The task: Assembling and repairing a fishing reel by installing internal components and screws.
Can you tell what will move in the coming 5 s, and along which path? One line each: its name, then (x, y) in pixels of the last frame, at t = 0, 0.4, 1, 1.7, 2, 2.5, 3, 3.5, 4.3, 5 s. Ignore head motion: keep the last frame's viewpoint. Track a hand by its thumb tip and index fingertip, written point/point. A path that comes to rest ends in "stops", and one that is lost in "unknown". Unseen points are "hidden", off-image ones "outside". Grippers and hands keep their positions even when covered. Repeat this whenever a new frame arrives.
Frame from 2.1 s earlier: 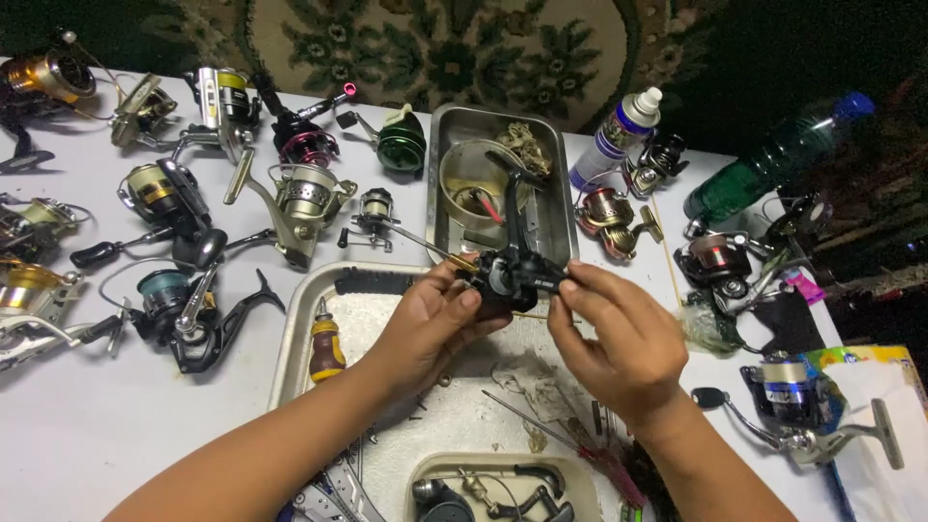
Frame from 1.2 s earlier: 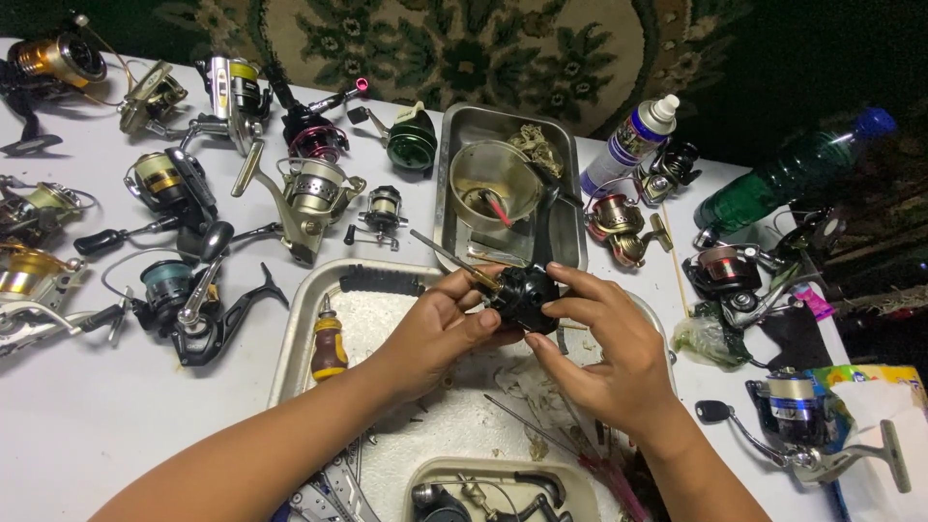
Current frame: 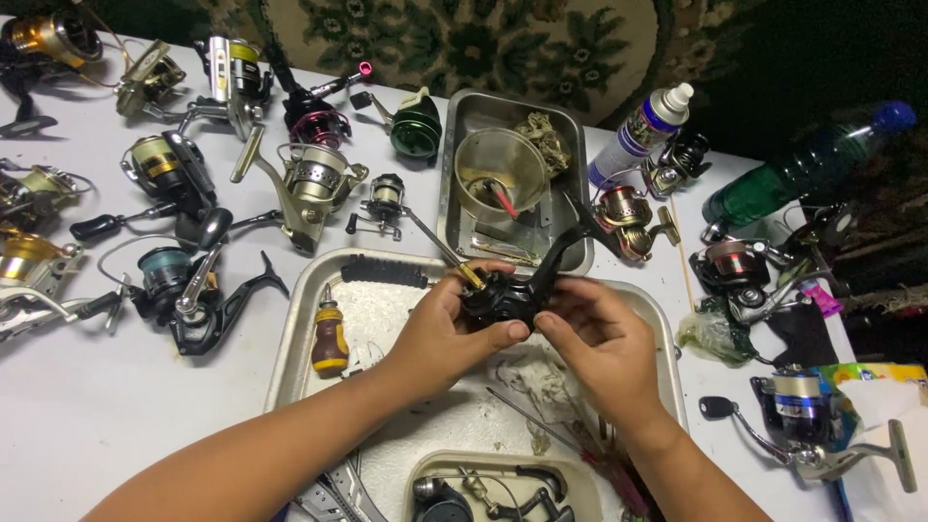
black spinning reel body: (508, 297) (510, 305) (509, 305) (506, 304) (505, 303) (508, 297) (411, 209) (419, 208) (415, 219) (433, 228)
small dark screw: hidden hidden hidden hidden hidden hidden (422, 398) (422, 398) (462, 365) (501, 331)
left hand: (523, 332)/(510, 268) (522, 339)/(515, 275) (518, 338)/(516, 271) (525, 329)/(520, 266) (526, 336)/(517, 271) (519, 329)/(510, 275) (432, 218)/(427, 223) (429, 229)/(431, 211) (429, 229)/(432, 222) (442, 238)/(449, 231)
right hand: (543, 319)/(561, 286) (541, 327)/(550, 298) (531, 328)/(535, 292) (530, 334)/(537, 298) (527, 339)/(537, 293) (539, 330)/(549, 289) (528, 348)/(512, 333) (535, 388)/(533, 375) (426, 403)/(412, 400) (504, 331)/(505, 326)

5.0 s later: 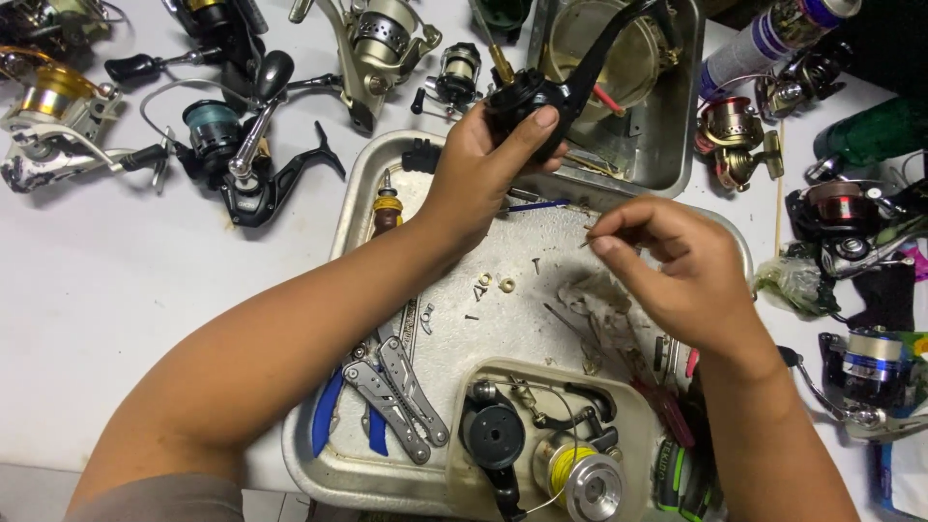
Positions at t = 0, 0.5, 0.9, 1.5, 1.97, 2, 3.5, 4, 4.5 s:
black spinning reel body: (534, 107) (537, 108) (554, 122) (590, 193) (588, 201) (588, 201) (581, 164) (569, 157) (561, 152)
long screwdriver with dark red handle: (663, 378) (663, 378) (663, 378) (663, 378) (663, 378) (663, 378) (663, 378) (667, 396) (796, 394)
small dark screw: (586, 244) (536, 271) (601, 224) (625, 203) (628, 207) (628, 207) hidden hidden hidden
left hand: (550, 118)/(546, 116) (557, 119)/(551, 118) (580, 143)/(566, 136) (610, 225)/(604, 164) (602, 232)/(599, 168) (601, 234)/(598, 170) (611, 196)/(583, 150) (596, 185)/(576, 131) (587, 173)/(572, 127)
right hand: (597, 242)/(597, 237) (548, 274)/(547, 273) (618, 221)/(617, 216) (638, 210)/(641, 209) (644, 208)/(646, 209) (645, 208)/(648, 209) (599, 307)/(605, 303) (665, 406)/(679, 398) (782, 419)/(804, 405)

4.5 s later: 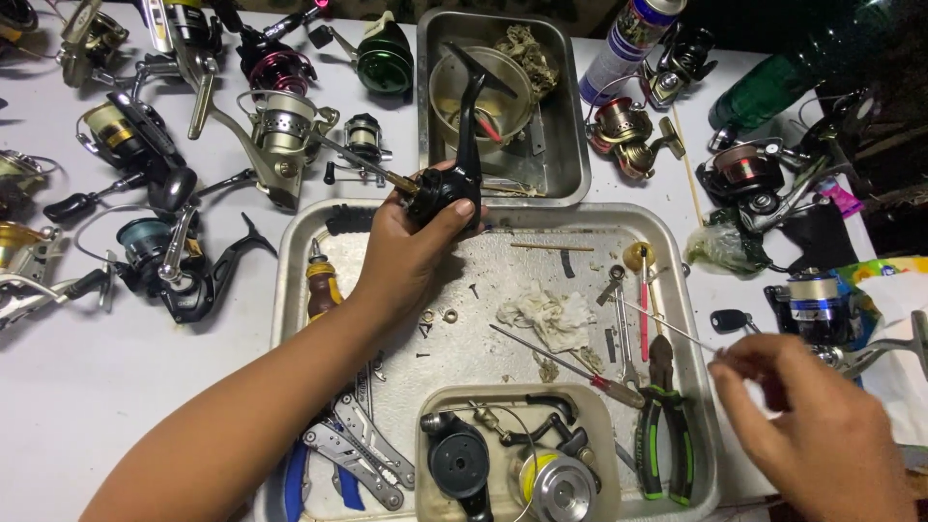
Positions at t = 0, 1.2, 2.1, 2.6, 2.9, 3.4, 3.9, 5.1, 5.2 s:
black spinning reel body: (447, 191) (431, 201) stops
long screwdriver with dark red handle: (725, 355) (592, 272) (589, 275) (591, 270) (581, 265) (585, 269) (589, 269) (573, 266) (575, 269)
right hand: (720, 382)/(737, 364) (589, 277)/(593, 259) (581, 282)/(597, 269) (587, 279)/(603, 262) (570, 293)/(595, 247) (584, 280)/(598, 259) (589, 277)/(600, 256) (578, 284)/(582, 262) (566, 293)/(595, 248)

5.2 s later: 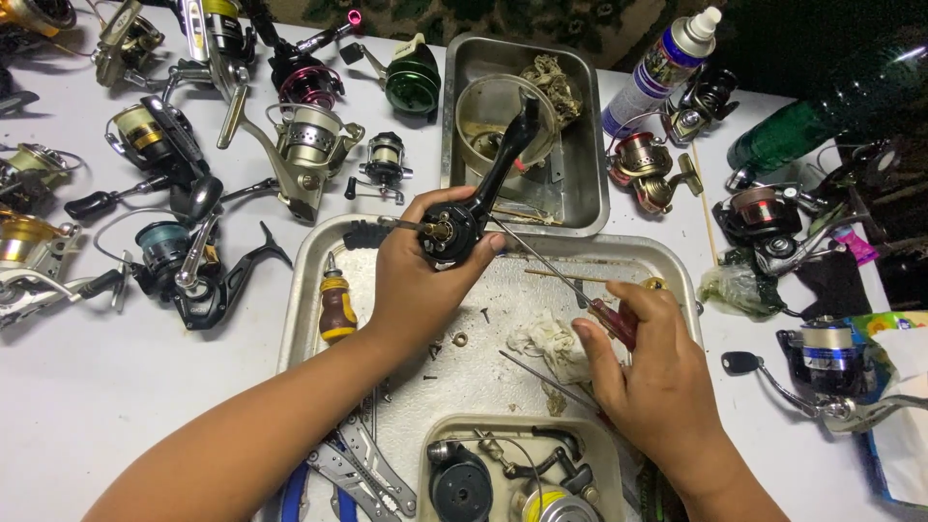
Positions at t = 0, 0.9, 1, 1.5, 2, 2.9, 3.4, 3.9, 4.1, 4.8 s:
black spinning reel body: (452, 232) (456, 235) (455, 235) (459, 234) (459, 227) (471, 231) stops
long screwdriver with dark red handle: (593, 304) (595, 307) (595, 310) (603, 305) (592, 295) (623, 291) (623, 289) (621, 289) (608, 290) (607, 289)
right hand: (584, 329)/(616, 286) (603, 322)/(601, 305) (594, 326)/(605, 283) (604, 320)/(607, 303) (599, 316)/(598, 284) (631, 310)/(632, 286) (628, 310)/(632, 285) (633, 305)/(633, 282) (621, 310)/(613, 282) (618, 309)/(620, 287)

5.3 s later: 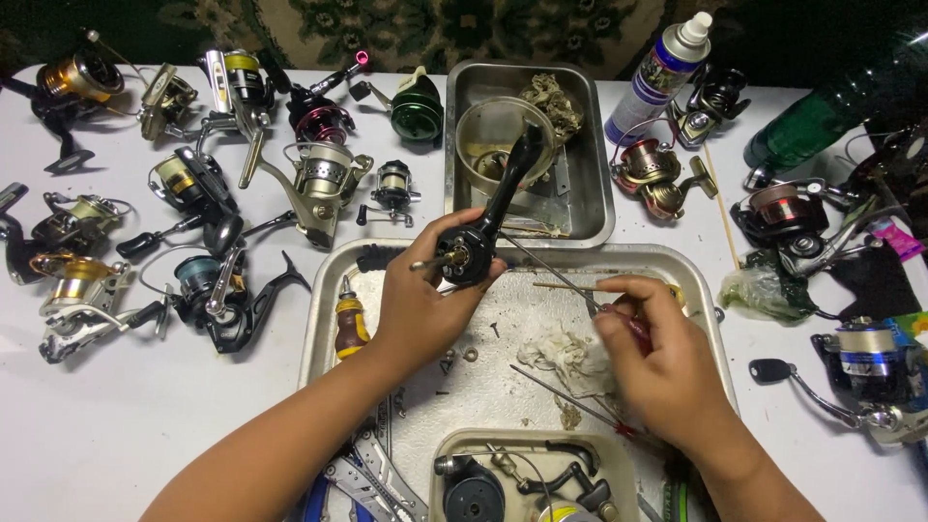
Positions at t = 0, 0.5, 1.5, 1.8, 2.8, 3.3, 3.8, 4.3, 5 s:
black spinning reel body: (467, 252) (474, 257) (482, 268) (481, 265) (485, 271) (489, 277) (492, 280) (492, 281) (498, 289)
long screwdriver with dark red handle: (596, 306) (597, 304) (583, 314) (581, 311) (585, 323) (583, 330) stops
left hand: (502, 271)/(482, 218) (511, 278)/(495, 223) (516, 288)/(505, 225) (516, 288)/(503, 227) (516, 295)/(511, 233) (519, 303)/(514, 235) (518, 299)/(518, 239) (518, 304)/(523, 243) (513, 310)/(530, 248)
right hand: (601, 323)/(598, 290) (615, 309)/(584, 308) (597, 325)/(573, 311) (588, 320)/(574, 305) (577, 334)/(575, 309) (575, 341)/(568, 312) (585, 334)/(565, 315) (590, 330)/(574, 305) (581, 327)/(556, 304)

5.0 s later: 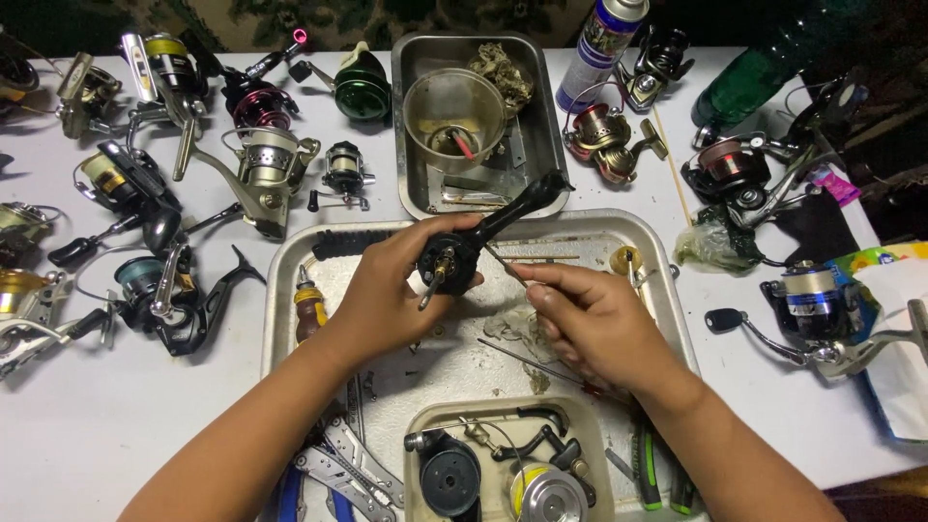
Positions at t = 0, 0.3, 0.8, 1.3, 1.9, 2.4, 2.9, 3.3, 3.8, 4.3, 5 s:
black spinning reel body: (451, 261) (454, 260) (463, 268) (446, 253) (400, 198) (429, 210) (505, 217) (474, 227) (352, 175) (338, 172) (371, 184)
long screwdriver with dark red handle: (535, 294) (534, 287) (536, 293) (540, 297) (572, 263) (563, 265) (574, 215) (556, 169) (492, 270) (432, 370) (499, 318)
left hand: (468, 281)/(478, 217) (473, 278)/(476, 215) (477, 289)/(488, 228) (479, 283)/(473, 213) (400, 199)/(406, 180) (425, 224)/(437, 191) (481, 291)/(471, 190) (436, 269)/(475, 190) (336, 173)/(381, 196) (319, 168)/(351, 161) (379, 201)/(408, 190)
right hand: (538, 292)/(513, 273) (541, 297)/(515, 271) (524, 294)/(509, 271) (536, 306)/(512, 269) (561, 260)/(555, 195) (512, 286)/(505, 250) (533, 213)/(530, 179) (498, 221)/(512, 135) (454, 258)/(440, 262) (402, 385)/(389, 379) (485, 305)/(477, 304)

